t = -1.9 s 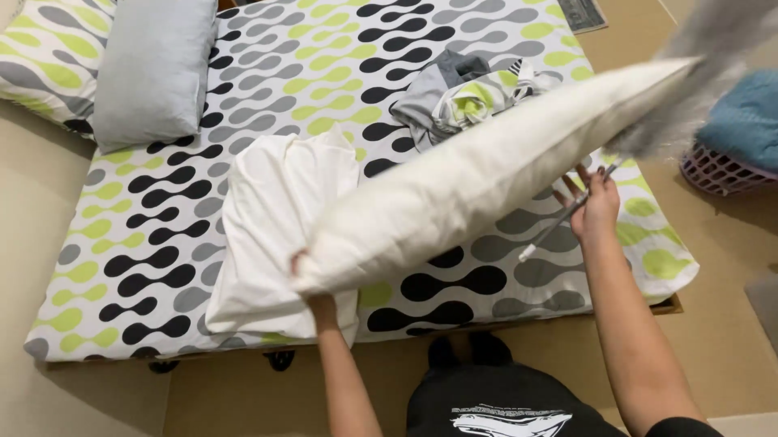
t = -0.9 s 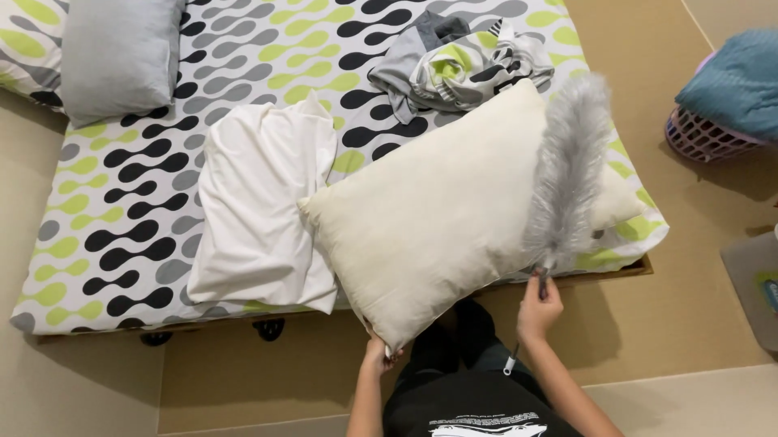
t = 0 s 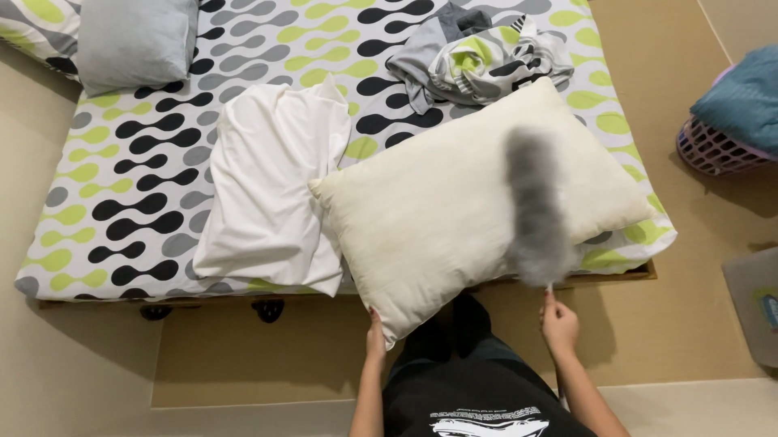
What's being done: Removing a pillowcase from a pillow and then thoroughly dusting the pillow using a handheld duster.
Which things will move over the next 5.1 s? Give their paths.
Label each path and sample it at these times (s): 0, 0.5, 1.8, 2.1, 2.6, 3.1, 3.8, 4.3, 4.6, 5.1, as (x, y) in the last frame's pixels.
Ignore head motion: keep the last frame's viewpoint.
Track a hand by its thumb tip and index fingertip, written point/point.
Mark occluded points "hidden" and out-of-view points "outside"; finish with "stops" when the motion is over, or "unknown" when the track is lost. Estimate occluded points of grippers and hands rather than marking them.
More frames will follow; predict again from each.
cream pillow: (468, 204) (477, 190) (464, 193) (470, 191) (480, 198) (485, 195) (487, 197) (480, 190) (492, 201) (483, 211)
fluffy gray duster: (537, 216) (376, 263) (682, 283) (705, 241) (514, 169) (611, 203) (388, 281) (597, 148) (400, 257) (590, 119)
left hand: (370, 310)/(385, 313) (379, 301)/(391, 316) (382, 306)/(379, 323) (391, 286)/(352, 275) (431, 276)/(385, 247) (432, 278)/(387, 250) (432, 278)/(387, 253) (430, 282)/(383, 260) (429, 295)/(387, 275) (431, 294)/(384, 271)
right hand: (543, 294)/(535, 313) (456, 314)/(460, 314) (639, 292)/(620, 305) (642, 296)/(644, 289) (556, 274)/(547, 270) (611, 287)/(605, 288) (467, 290)/(466, 290) (586, 225)/(579, 230) (498, 244)/(490, 240) (606, 194)/(601, 195)

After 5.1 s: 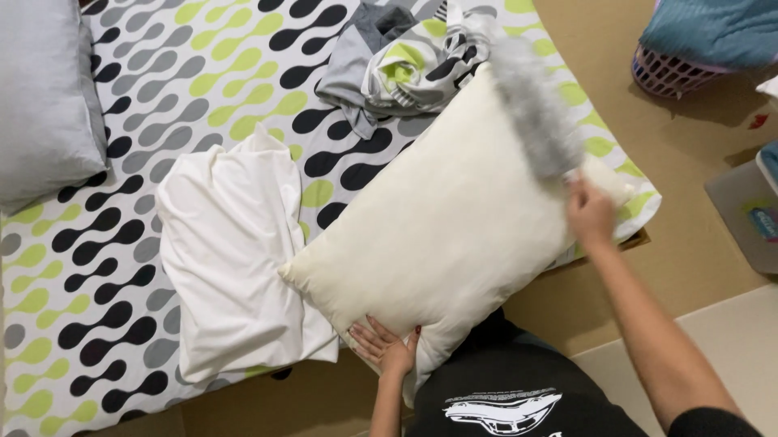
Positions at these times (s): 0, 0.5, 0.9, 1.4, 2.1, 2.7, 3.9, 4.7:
cream pillow: (450, 225) (451, 228) (455, 230) (453, 231) (447, 226) (463, 214) (444, 201) (441, 218)
fluffy gray duster: (537, 109) (482, 145) (432, 174) (424, 173) (348, 239) (322, 309) (394, 399) (579, 197)
left hand: (419, 328)/(363, 319) (416, 326)/(361, 315) (412, 323)/(358, 312) (412, 326)/(359, 312) (414, 332)/(368, 322) (421, 381)/(427, 382) (413, 360)/(417, 362) (424, 366)/(387, 358)
right hand: (571, 190)/(567, 189) (554, 180)/(547, 177) (472, 222)/(474, 233) (471, 243)/(466, 236) (421, 298)/(413, 292) (405, 326)/(397, 321) (455, 367)/(453, 361) (568, 273)/(566, 270)

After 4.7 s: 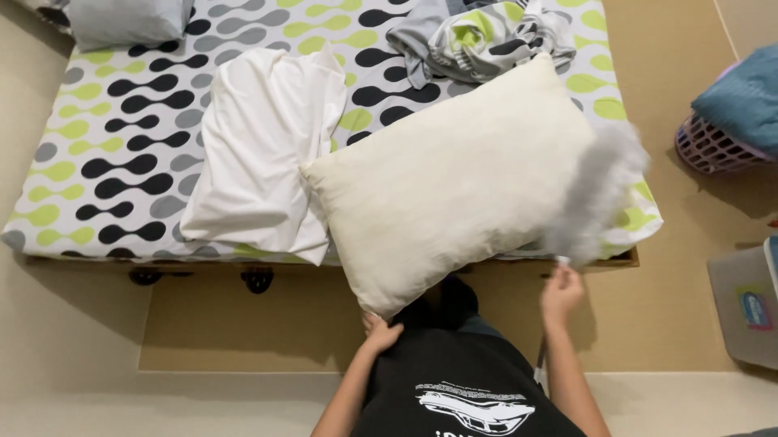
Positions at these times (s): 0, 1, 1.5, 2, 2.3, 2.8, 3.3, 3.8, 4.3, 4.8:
cream pillow: (462, 182) (478, 178) (470, 177) (471, 176) (458, 179) (474, 173) (474, 173) (474, 173) (478, 176) (471, 170)
fluffy gray duster: (593, 200) (446, 206) (542, 179) (449, 213) (669, 195) (330, 190) (264, 180) (344, 231) (431, 207) (595, 184)
left hand: (401, 322)/(370, 305) (435, 259)/(377, 224) (437, 257)/(377, 223) (434, 256)/(383, 228) (412, 229)/(368, 214) (323, 174)/(317, 170) (310, 202)/(314, 187) (374, 235)/(365, 212) (431, 251)/(406, 216) (437, 272)/(401, 214)
right hand: (561, 268)/(560, 266) (492, 280)/(490, 272) (553, 253)/(554, 252) (521, 261)/(523, 257) (610, 267)/(605, 268) (409, 282)/(406, 266) (385, 289)/(386, 301) (410, 308)/(405, 290) (474, 264)/(485, 271) (572, 252)/(578, 259)

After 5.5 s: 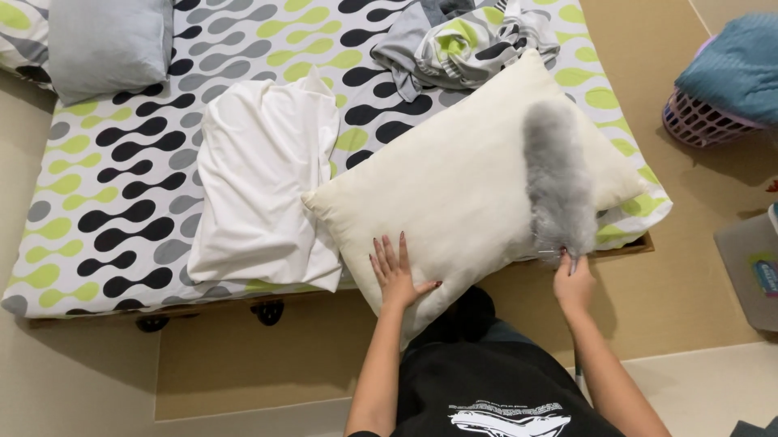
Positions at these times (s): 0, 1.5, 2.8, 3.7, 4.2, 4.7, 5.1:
cream pillow: (466, 191) (468, 193) (474, 182) (476, 149) (467, 169) (476, 176) (480, 183)
fluffy gray duster: (559, 188) (496, 209) (396, 277) (425, 195) (543, 145) (461, 152) (424, 230)
left hand: (442, 287)/(398, 235) (434, 287)/(392, 237) (433, 286)/(392, 236) (439, 289)/(398, 243) (436, 293)/(394, 246) stops
right hand: (555, 256)/(561, 254) (540, 261)/(549, 245) (473, 301)/(466, 283) (461, 251)/(462, 240) (576, 194)/(586, 187) (483, 206)/(483, 196) (488, 263)/(484, 260)

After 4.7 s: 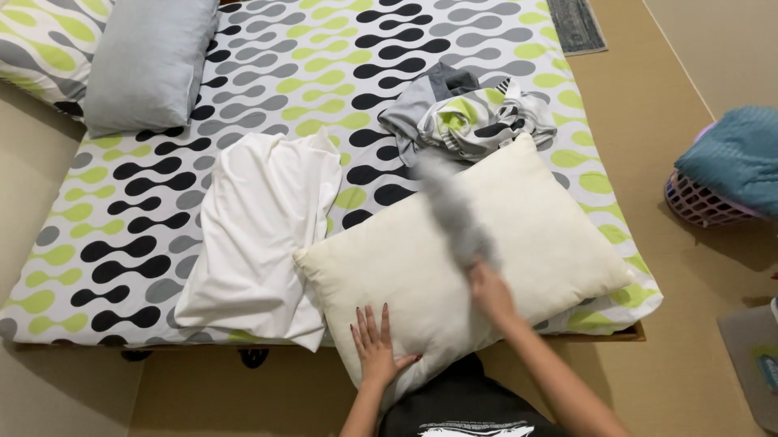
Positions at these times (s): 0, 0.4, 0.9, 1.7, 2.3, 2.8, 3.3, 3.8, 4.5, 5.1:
cream pillow: (459, 262) (458, 264) (450, 265) (460, 260) (468, 254) (478, 249) (486, 248) (491, 251) (489, 252) (486, 246)
fluffy gray duster: (457, 216) (415, 288) (442, 267) (360, 344) (402, 306) (396, 267) (338, 345) (354, 360) (379, 310) (375, 374)
left hand: (422, 361)/(380, 306) (419, 361)/(377, 311) (417, 355)/(377, 305) (404, 406)/(353, 375) (393, 399)/(394, 397) (397, 399)/(399, 400) (395, 407)/(396, 403) (402, 408)/(400, 400) (395, 402)/(400, 404) (365, 384)/(379, 375)
right hand: (476, 272)/(477, 260) (478, 330)/(474, 326) (490, 330)/(492, 319) (427, 375)/(424, 363) (454, 375)/(448, 346) (449, 347)/(441, 327) (422, 379)/(405, 358) (428, 400)/(408, 380) (439, 383)/(438, 369) (436, 407)/(435, 398)

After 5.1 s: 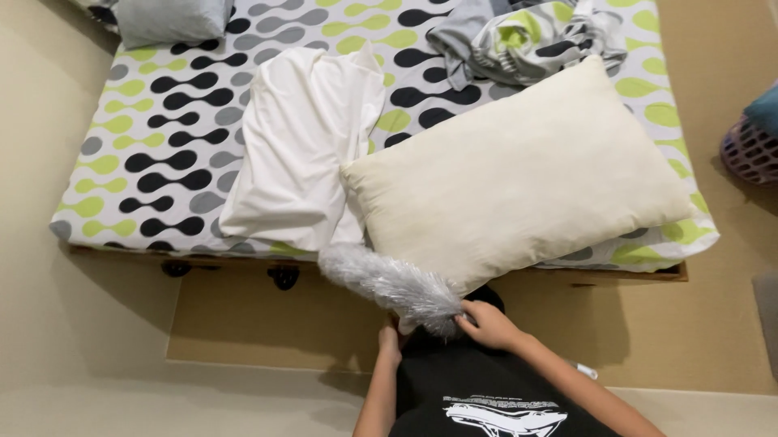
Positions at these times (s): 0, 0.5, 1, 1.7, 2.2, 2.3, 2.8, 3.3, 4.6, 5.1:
cream pillow: (513, 185) (490, 189) (496, 181) (483, 184) (481, 192) (481, 191) (477, 193) (483, 187) stops
fluffy gray duster: (399, 289) (596, 243) (503, 229) (421, 302) (632, 234) (568, 218) (620, 225) (399, 305) (662, 250) (409, 302)
left hand: (384, 309)/(398, 304) (401, 284)/(411, 292) (381, 265)/(387, 265) (390, 298)/(395, 320) (387, 296)/(395, 323) (387, 297)/(397, 322) (387, 294)/(395, 314) (389, 299)/(395, 307) (390, 294)/(398, 313) (387, 302)/(402, 324)
right hand: (456, 320)/(455, 313) (579, 297)/(584, 306) (547, 299)/(546, 296) (490, 296)/(490, 298) (611, 287)/(610, 295) (554, 283)/(556, 282) (609, 284)/(608, 290) (474, 300)/(473, 292) (627, 291)/(625, 303) (486, 300)/(483, 293)

